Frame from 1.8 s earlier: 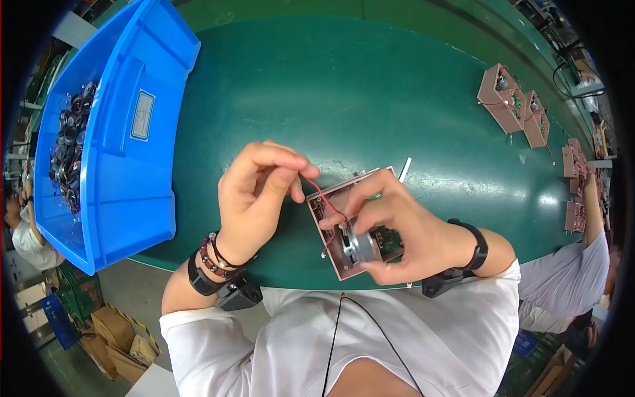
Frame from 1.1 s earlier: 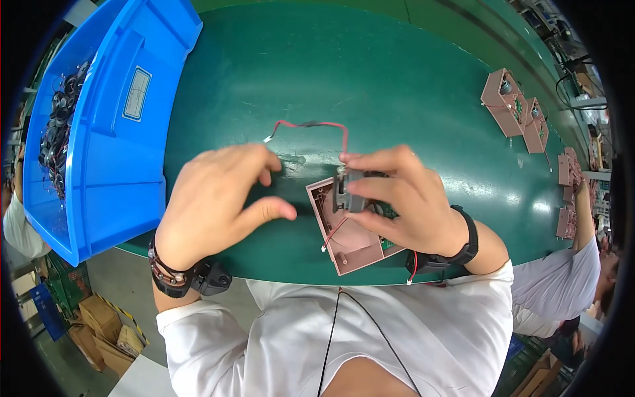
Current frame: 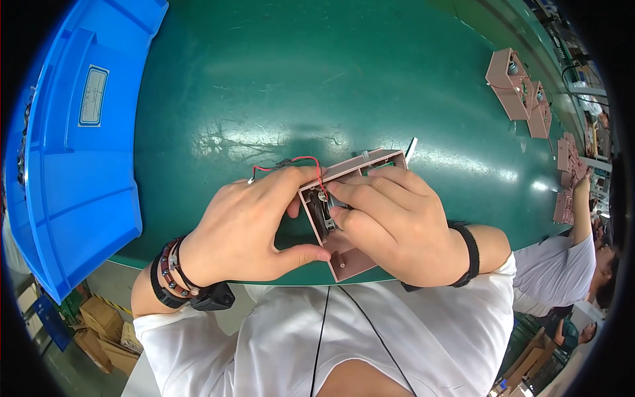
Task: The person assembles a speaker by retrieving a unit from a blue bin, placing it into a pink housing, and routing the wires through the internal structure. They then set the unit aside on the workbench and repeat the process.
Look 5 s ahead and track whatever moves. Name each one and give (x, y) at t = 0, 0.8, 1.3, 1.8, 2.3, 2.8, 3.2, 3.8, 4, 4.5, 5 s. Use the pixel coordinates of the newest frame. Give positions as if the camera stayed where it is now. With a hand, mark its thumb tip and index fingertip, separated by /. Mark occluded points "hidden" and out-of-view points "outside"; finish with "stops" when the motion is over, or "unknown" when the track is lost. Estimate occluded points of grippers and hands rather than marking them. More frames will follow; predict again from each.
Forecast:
pink housing with circuit board: (355, 213) (358, 211) (359, 210) (358, 215) (370, 225) (370, 225) (370, 225) (370, 225) (370, 225) (370, 225) (360, 215)
left hand: (319, 258)/(313, 177) (325, 258)/(316, 175) (329, 242)/(314, 179) (326, 215)/(304, 179) (322, 136)/(341, 156) (374, 178)/(362, 186) (352, 169)/(337, 182) (352, 163)/(337, 162) (362, 175)/(340, 175) (362, 195)/(352, 169) (332, 236)/(338, 159)
right hand: (343, 238)/(346, 217) (349, 239)/(345, 222) (352, 230)/(345, 217) (350, 229)/(342, 207) (370, 141)/(362, 102) (379, 157)/(368, 144) (369, 158)/(363, 148) (369, 154)/(379, 150) (371, 163)/(381, 163) (380, 178)/(388, 178) (371, 180)/(378, 175)

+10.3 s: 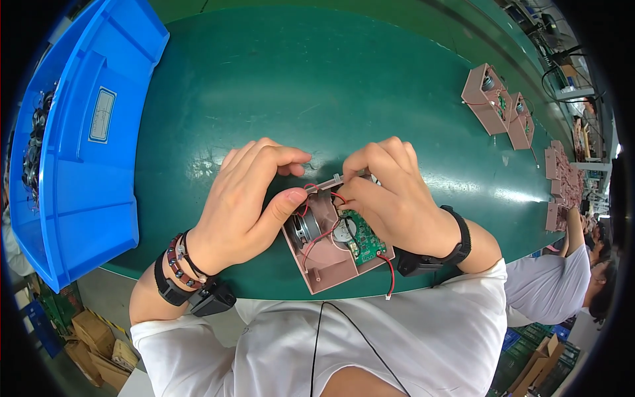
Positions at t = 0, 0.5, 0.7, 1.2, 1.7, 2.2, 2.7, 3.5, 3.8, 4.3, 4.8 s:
left hand: (304, 194)/(302, 158) (304, 246)/(287, 193) (299, 240)/(277, 192) (315, 208)/(308, 175) (314, 207)/(313, 202) (309, 213)/(305, 213) (315, 226)/(310, 217) (308, 221)/(312, 209) (309, 222)/(314, 208) (307, 211)/(314, 202) (312, 204)/(310, 204)
right hand: (351, 204)/(349, 199) (344, 197)/(347, 197) (340, 192)/(342, 189) (328, 192)/(329, 181) (333, 201)/(341, 196) (331, 207)/(339, 203) (339, 210)/(340, 204) (346, 209)/(343, 198) (337, 203)/(338, 198) (349, 203)/(353, 197) (352, 199)/(351, 196)

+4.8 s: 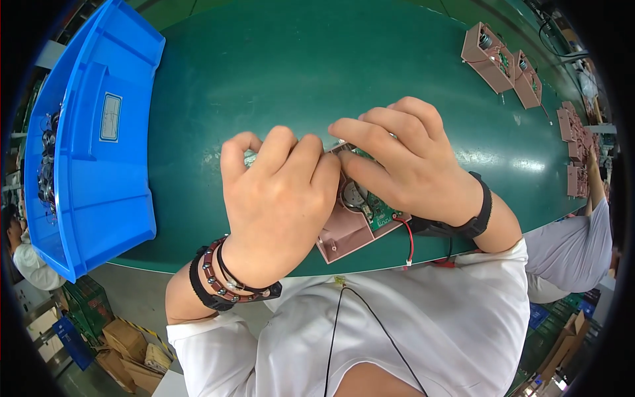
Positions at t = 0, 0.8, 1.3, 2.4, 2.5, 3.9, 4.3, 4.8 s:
round speaker driver with red wire: hidden hidden hidden (322, 199) (328, 199) (456, 29) (461, 20) (466, 16)
pink housing with circuit board: (352, 203) (351, 204) (350, 204) (319, 199) (321, 199) (410, 41) (424, 27) (426, 21)
left hand: (320, 172)/(317, 172) (315, 171)/(315, 174) (315, 170)/(317, 167) (245, 145)/(250, 145) (247, 146)/(252, 145) (282, 178)/(284, 175) (287, 190)/(293, 188) (295, 199)/(295, 198)
right hand: (361, 164)/(358, 160) (345, 159)/(352, 156) (345, 161)/(346, 150) (316, 252)/(290, 215) (320, 250)/(294, 214) (395, 64)/(395, 60) (422, 47)/(420, 41) (431, 44)/(427, 37)

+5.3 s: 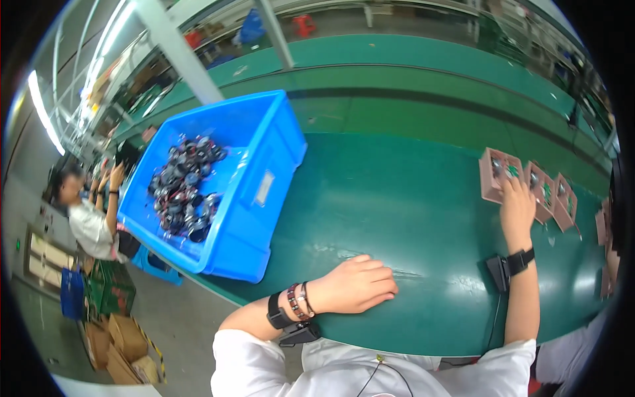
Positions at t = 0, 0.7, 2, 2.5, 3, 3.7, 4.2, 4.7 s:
pink housing with circuit board: (501, 177) (511, 181) (525, 185) (532, 189) stops
left hand: (390, 295)/(391, 291) (385, 290)/(388, 286) (354, 282)/(361, 275) (354, 285)/(360, 276) (354, 283)/(359, 274) (341, 236)/(347, 234) unknown
right hand: (503, 193)/(505, 187) (517, 193)/(515, 189) (519, 201)/(520, 197) (524, 190)/(527, 184) (456, 195)/(458, 194) (445, 197)/(445, 198) (446, 201)/(444, 200) (470, 208)/(469, 206)

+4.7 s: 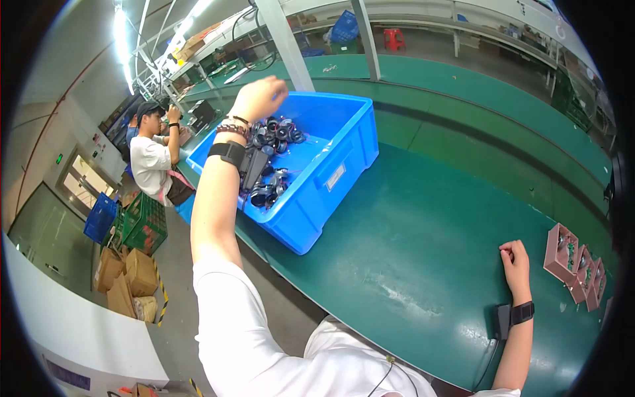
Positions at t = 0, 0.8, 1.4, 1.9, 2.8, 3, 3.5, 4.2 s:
round speaker driver with red wire: hidden hidden hidden hidden (451, 256) (466, 248) (465, 255) (483, 234)
left hand: (281, 89)/(280, 86) (318, 153)/(314, 151) (355, 88)/(353, 81) (233, 64)/(223, 62) (457, 261)/(464, 252) (470, 242)/(473, 238) (466, 266)/(472, 244) (480, 240)/(485, 228)
right hand: (502, 252)/(503, 251) (496, 253)/(496, 251) (484, 242)/(484, 243) (487, 237)/(488, 237) (439, 271)/(455, 236) (456, 254)/(474, 231) (473, 242)/(468, 236) (483, 251)/(480, 245)

